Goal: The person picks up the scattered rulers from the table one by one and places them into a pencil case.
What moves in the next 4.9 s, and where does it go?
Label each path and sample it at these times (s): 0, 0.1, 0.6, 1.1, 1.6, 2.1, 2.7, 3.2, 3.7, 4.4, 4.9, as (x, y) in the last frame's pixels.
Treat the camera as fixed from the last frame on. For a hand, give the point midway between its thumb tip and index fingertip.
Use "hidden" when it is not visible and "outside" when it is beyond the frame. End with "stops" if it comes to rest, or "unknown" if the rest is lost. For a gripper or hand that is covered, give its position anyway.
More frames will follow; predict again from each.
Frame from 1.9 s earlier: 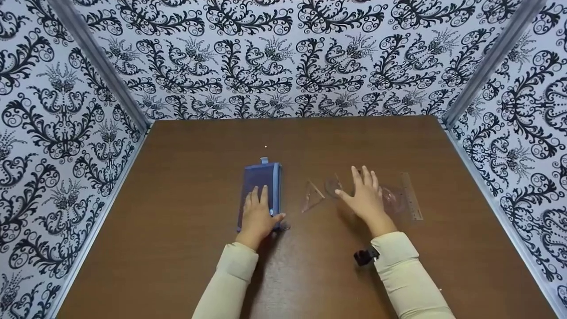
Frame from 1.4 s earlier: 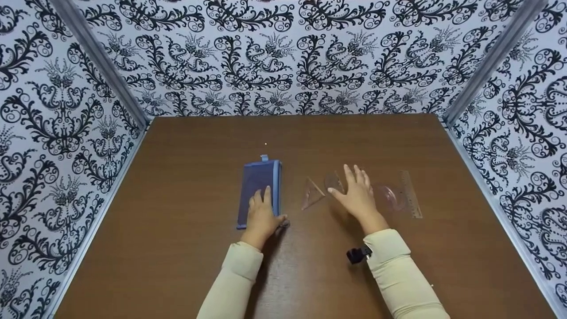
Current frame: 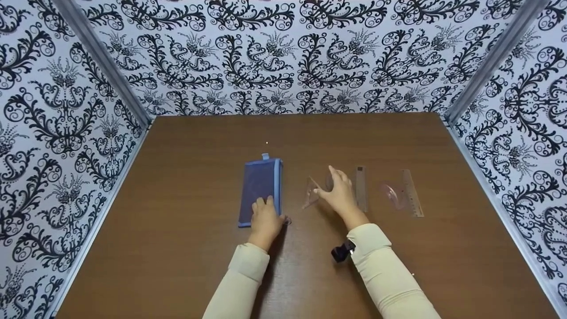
right hand: (325, 180) (324, 181) (322, 180) (321, 183) (318, 186) (316, 188) (316, 191) stops

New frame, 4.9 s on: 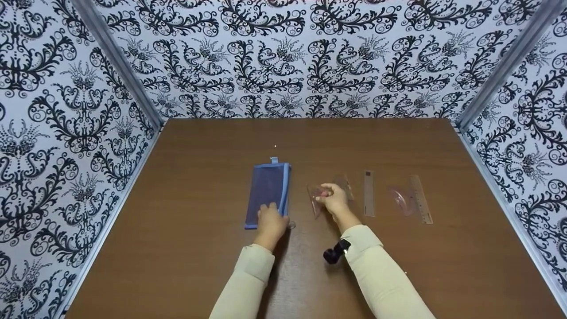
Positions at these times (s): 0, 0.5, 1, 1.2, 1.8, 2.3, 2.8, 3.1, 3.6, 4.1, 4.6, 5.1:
clear pink triangle ruler: (315, 198) (311, 197) (300, 197) (295, 200) (288, 200) (282, 199) (280, 199) hidden hidden hidden hidden hidden
right hand: (320, 196) (316, 193) (305, 193) (301, 194) (293, 195) (288, 194) (289, 195) (290, 196) (288, 197) (290, 196) (291, 196) (295, 193)

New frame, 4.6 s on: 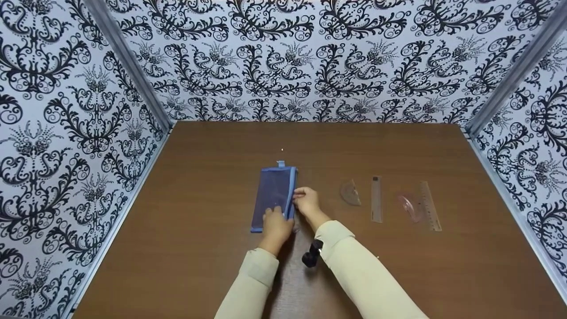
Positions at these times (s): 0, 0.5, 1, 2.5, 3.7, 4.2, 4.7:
right hand: (297, 200) (301, 197) (309, 192) (324, 185) (344, 182) (351, 181) (352, 183)

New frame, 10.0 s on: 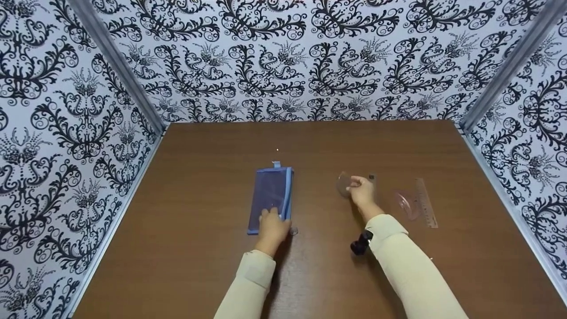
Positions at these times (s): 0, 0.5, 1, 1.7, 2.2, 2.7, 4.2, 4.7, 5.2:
translucent grey protractor: (345, 184) (345, 181) (345, 180) (343, 179) (336, 180) (330, 180) (305, 186) (301, 190) (299, 194)
right hand: (352, 186) (352, 183) (353, 182) (350, 183) (344, 184) (338, 185) (312, 189) (307, 193) (304, 195)

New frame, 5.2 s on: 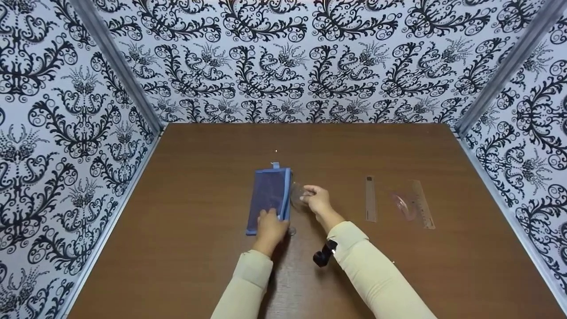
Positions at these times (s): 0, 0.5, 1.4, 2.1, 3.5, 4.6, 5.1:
translucent grey protractor: (298, 195) (294, 199) (291, 202) (289, 203) hidden hidden hidden
right hand: (303, 196) (299, 198) (293, 203) (291, 205) (287, 205) stops

